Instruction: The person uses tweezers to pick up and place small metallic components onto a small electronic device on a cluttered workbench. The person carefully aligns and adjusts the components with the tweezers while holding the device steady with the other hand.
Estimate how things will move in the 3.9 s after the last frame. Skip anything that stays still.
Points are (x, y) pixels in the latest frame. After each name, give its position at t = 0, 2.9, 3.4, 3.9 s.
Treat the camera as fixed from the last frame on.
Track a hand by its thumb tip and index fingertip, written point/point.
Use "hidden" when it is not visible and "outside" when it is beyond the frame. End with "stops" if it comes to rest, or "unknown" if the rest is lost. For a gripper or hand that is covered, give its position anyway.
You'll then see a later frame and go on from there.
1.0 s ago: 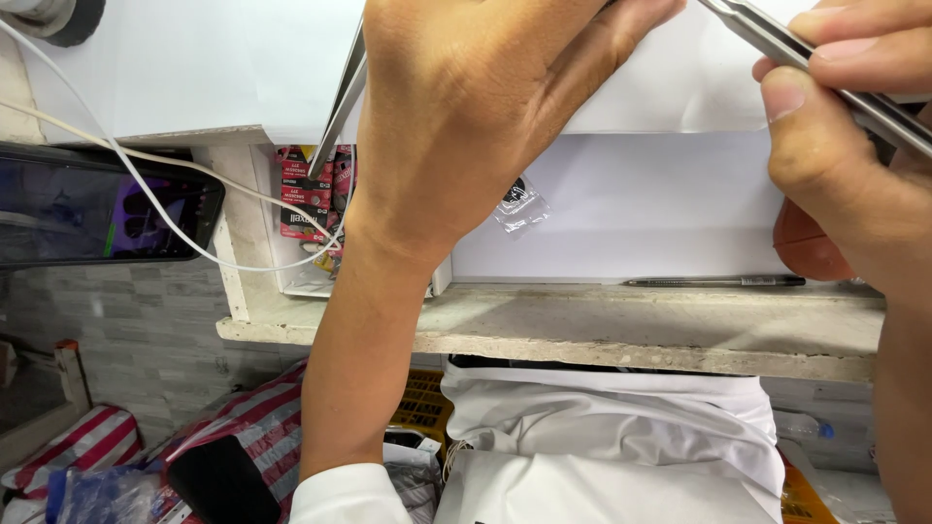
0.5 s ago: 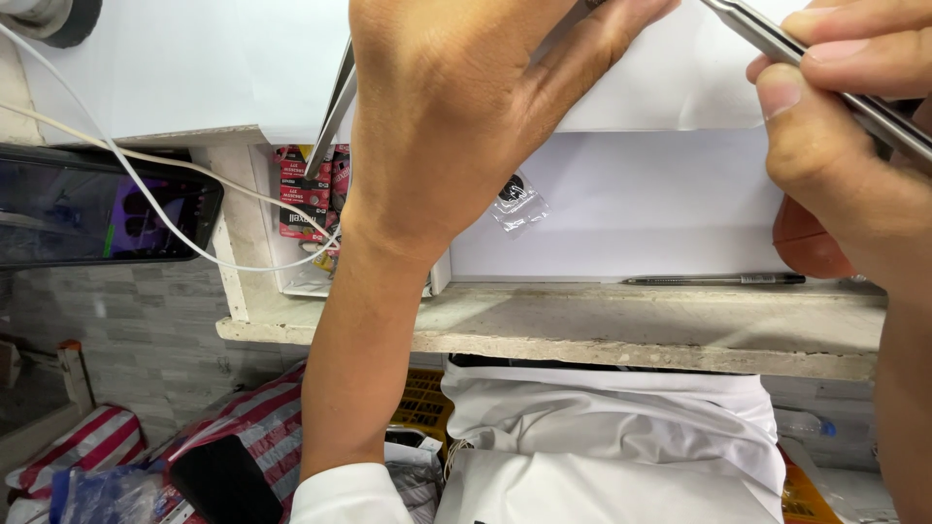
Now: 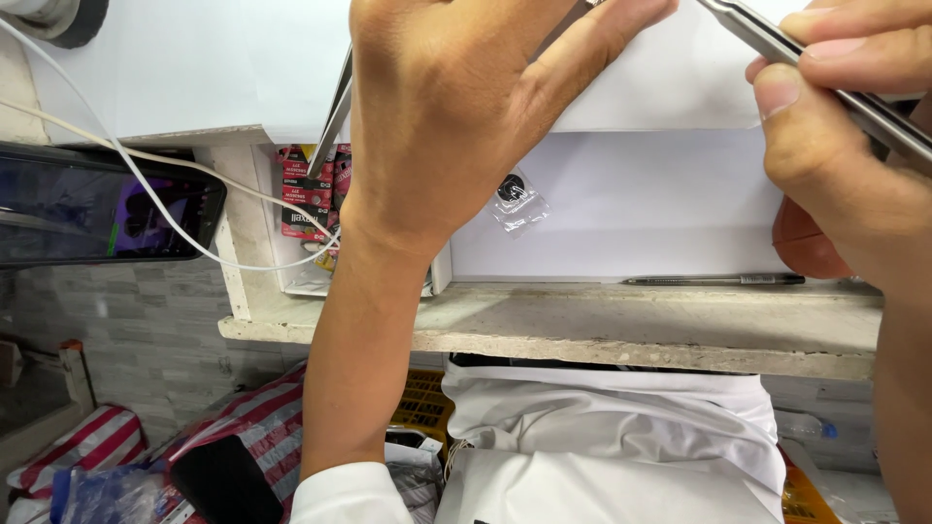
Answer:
steel tweezers: (815, 73) hidden hidden outside
left hand: outside/(589, 3) outside outside outside

